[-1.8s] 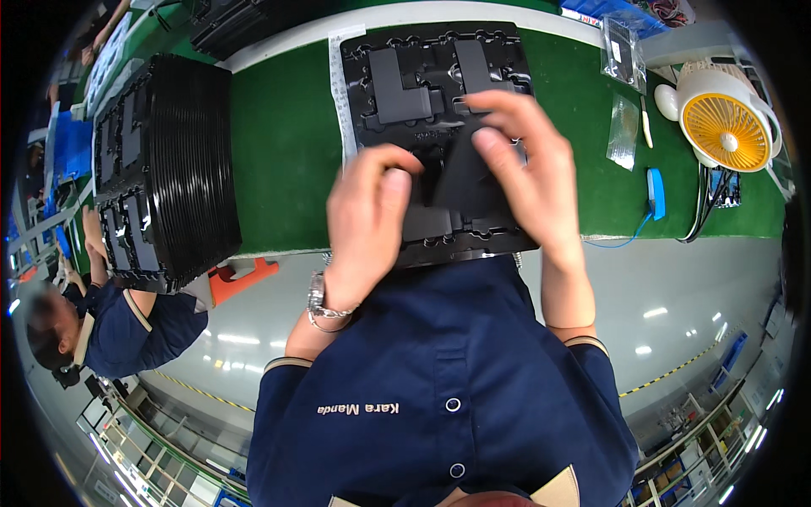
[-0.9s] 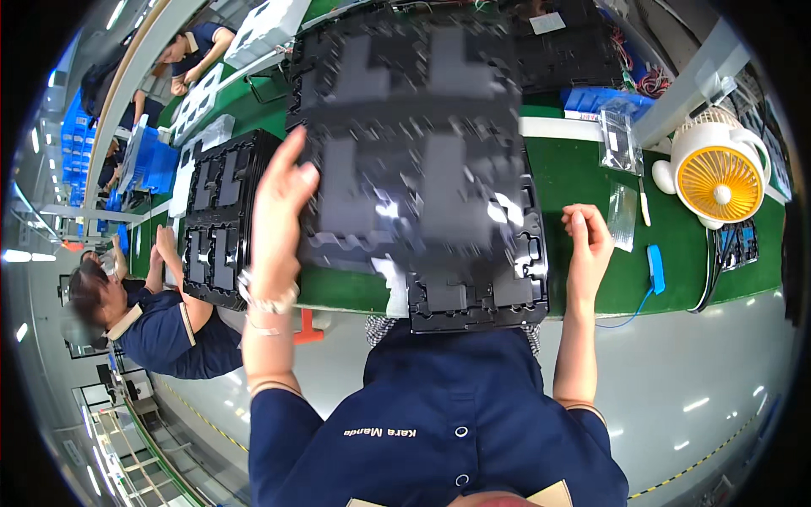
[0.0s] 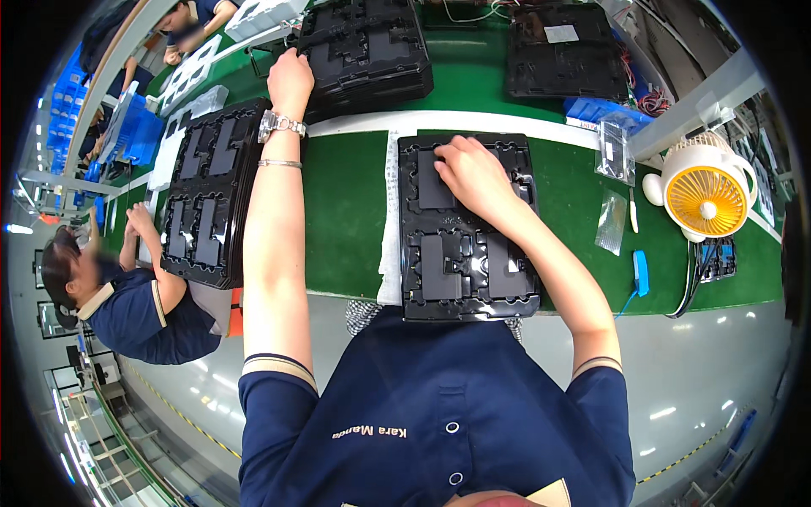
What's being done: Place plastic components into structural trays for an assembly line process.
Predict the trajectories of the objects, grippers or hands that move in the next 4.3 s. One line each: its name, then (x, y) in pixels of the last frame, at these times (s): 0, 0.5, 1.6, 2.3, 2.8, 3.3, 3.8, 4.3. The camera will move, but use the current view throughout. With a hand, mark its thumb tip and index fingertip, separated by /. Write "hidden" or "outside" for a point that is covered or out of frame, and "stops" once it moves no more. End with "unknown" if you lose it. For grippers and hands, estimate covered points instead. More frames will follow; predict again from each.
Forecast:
black plastic tray: (361, 44) (356, 72) stops
dark L-shaped plastic component: (432, 184) (431, 184) (434, 221) (438, 221) (434, 181) (428, 183) stops
dark L-shaped plastic component: (496, 181) (496, 181) (496, 181) (496, 181) (501, 180) (447, 200) (448, 206) (452, 208)
left hand: (304, 57)/(295, 52) (442, 205)/(437, 188) (451, 239)/(448, 223) (433, 211)/(449, 223) (437, 189)/(425, 162) (458, 210)/(461, 208) (461, 221)/(457, 201) (464, 221)/(464, 220)
right hand: (442, 163)/(446, 160) (441, 171)/(454, 166) (452, 225)/(454, 225) (496, 159)/(500, 157) (501, 152)/(509, 143) (469, 200)/(468, 203) (466, 206)/(468, 209) (471, 209)/(468, 211)

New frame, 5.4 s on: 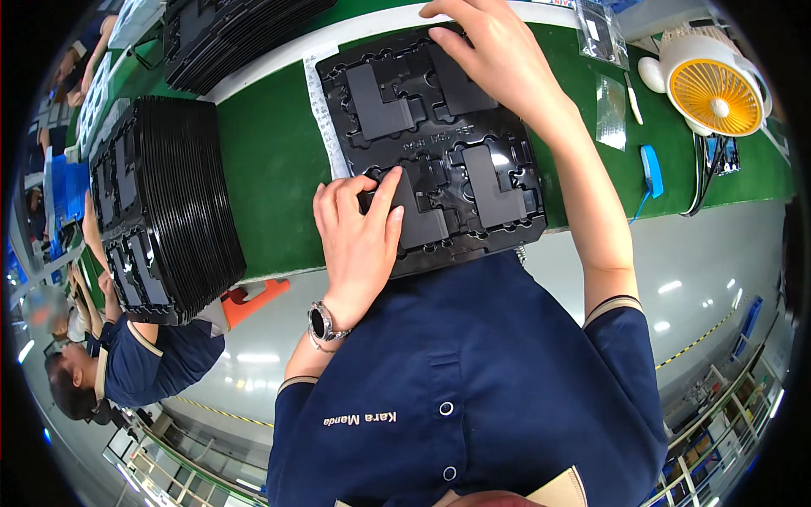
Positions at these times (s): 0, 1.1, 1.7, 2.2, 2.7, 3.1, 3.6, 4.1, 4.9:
dark L-shaped plastic component: (416, 213) (380, 201) (375, 196) (369, 236) (396, 221) stops
dark L-shaped plastic component: (490, 190) hidden hidden hidden (493, 189) (515, 197) (525, 182) (447, 186) (354, 196)
left hand: (392, 209)/(397, 174) (406, 208)/(375, 154) (405, 204)/(368, 152) (380, 202)/(424, 206) (399, 220)/(383, 188) (427, 212)/(392, 173) (418, 194)/(398, 160) (453, 222)/(444, 199) (386, 202)/(390, 189)
right hand: (443, 32)/(441, 15) (417, 198)/(421, 200) (411, 190)/(416, 191) (405, 179)/(407, 169) (513, 151)/(512, 147) (517, 155)/(519, 145) (531, 142)/(532, 127) (486, 149)/(472, 129) (393, 185)/(391, 184)

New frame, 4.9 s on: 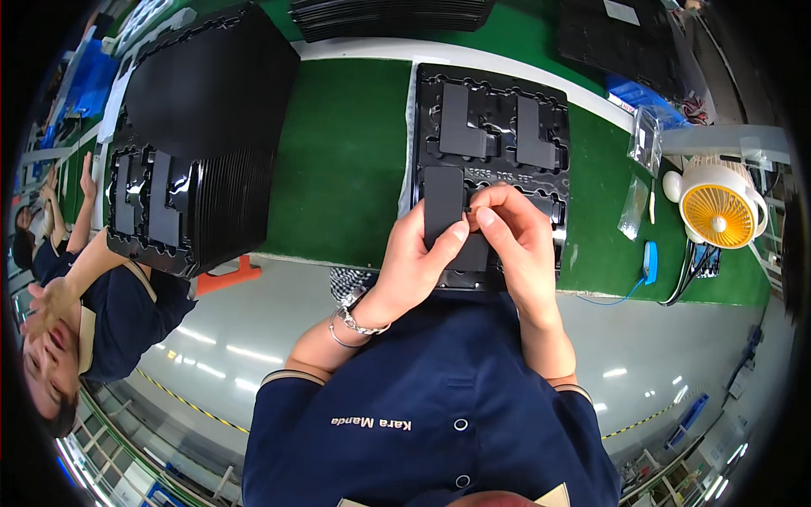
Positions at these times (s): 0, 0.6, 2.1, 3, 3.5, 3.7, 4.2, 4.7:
black plastic tray: (490, 175) (490, 175) (490, 175) (546, 111) outside outside outside outside
dark L-shaped plastic component: (459, 124) (459, 124) (459, 124) (498, 6) outside outside outside outside
dark L-shaped plastic component: (532, 136) (532, 136) (532, 136) (611, 45) outside outside outside outside
dark L-shaped plastic component: (463, 248) (463, 248) (463, 248) (492, 157) outside outside stops
dark L-shaped plastic component: (445, 209) (454, 209) (546, 216) (617, 195) outside outside stops
left hand: (463, 225)/(464, 214) (468, 229)/(466, 209) (444, 220)/(434, 197) (443, 151)/(412, 81) outside outside outside outside
right hand: (478, 213)/(473, 211) (480, 219)/(477, 218) (581, 199)/(582, 185) (677, 289)/(680, 254) outside outside unknown

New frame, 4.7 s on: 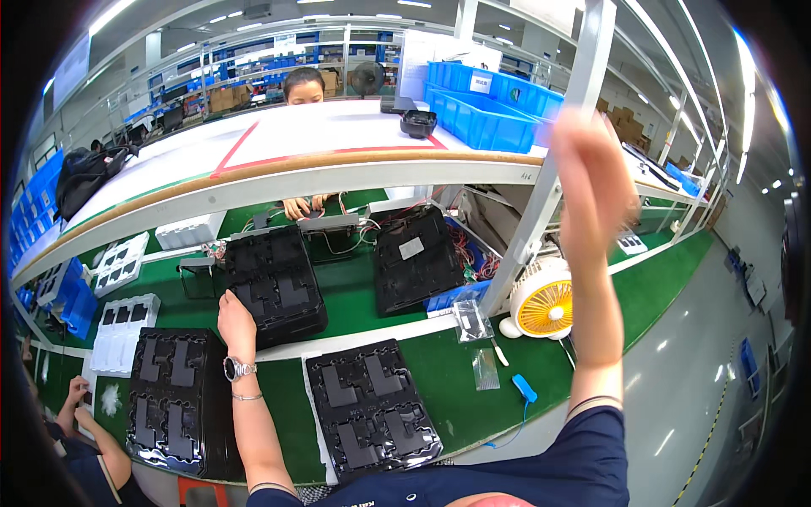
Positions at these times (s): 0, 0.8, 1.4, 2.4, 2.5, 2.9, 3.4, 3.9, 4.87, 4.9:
clear plastic bag of dark fruit: hidden hidden hidden (309, 285) (283, 364) (257, 445) (261, 452) (273, 432) (269, 445) (268, 448)
left hand: (235, 305)/(228, 292) (242, 312)/(230, 293) (241, 311)/(229, 294) (259, 352)/(279, 331) (270, 376)/(311, 360) (234, 443)/(252, 423) (238, 469)/(252, 450) (265, 429)/(256, 430) (245, 466)/(250, 461) (245, 470)/(249, 464)
right hand: (563, 146)/(554, 138) (543, 93)/(545, 92) (550, 78)/(554, 78) (295, 260)/(298, 256) (272, 357)/(270, 347) (247, 419)/(232, 410) (233, 429)/(238, 425) (253, 428)/(256, 420) (273, 409)/(268, 421) (271, 411)/(266, 424)

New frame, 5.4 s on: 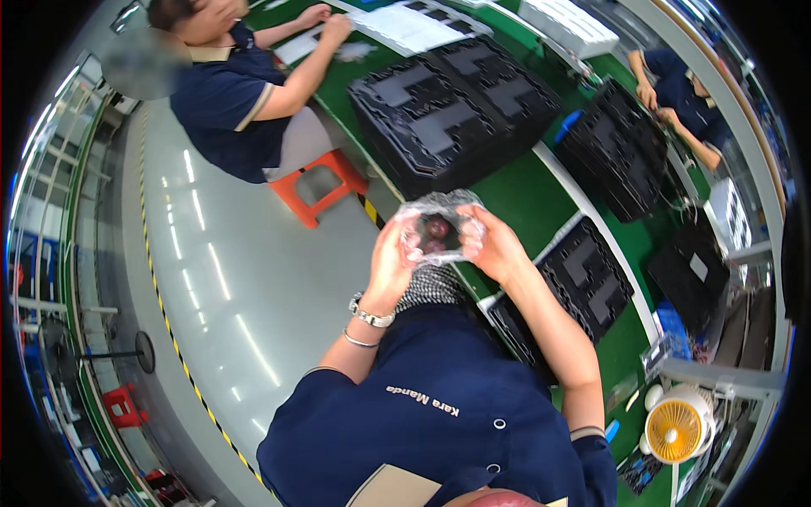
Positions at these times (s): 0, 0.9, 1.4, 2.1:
clear plastic bag of dark fruit: (437, 229) (347, 212) (344, 206) (340, 206)
left hand: (400, 218)/(412, 214) (314, 199)/(318, 200) (309, 190)/(319, 178) (296, 190)/(312, 184)
right hand: (475, 207)/(459, 211) (370, 200)/(364, 205) (374, 193)/(360, 197) (370, 193)/(352, 196)

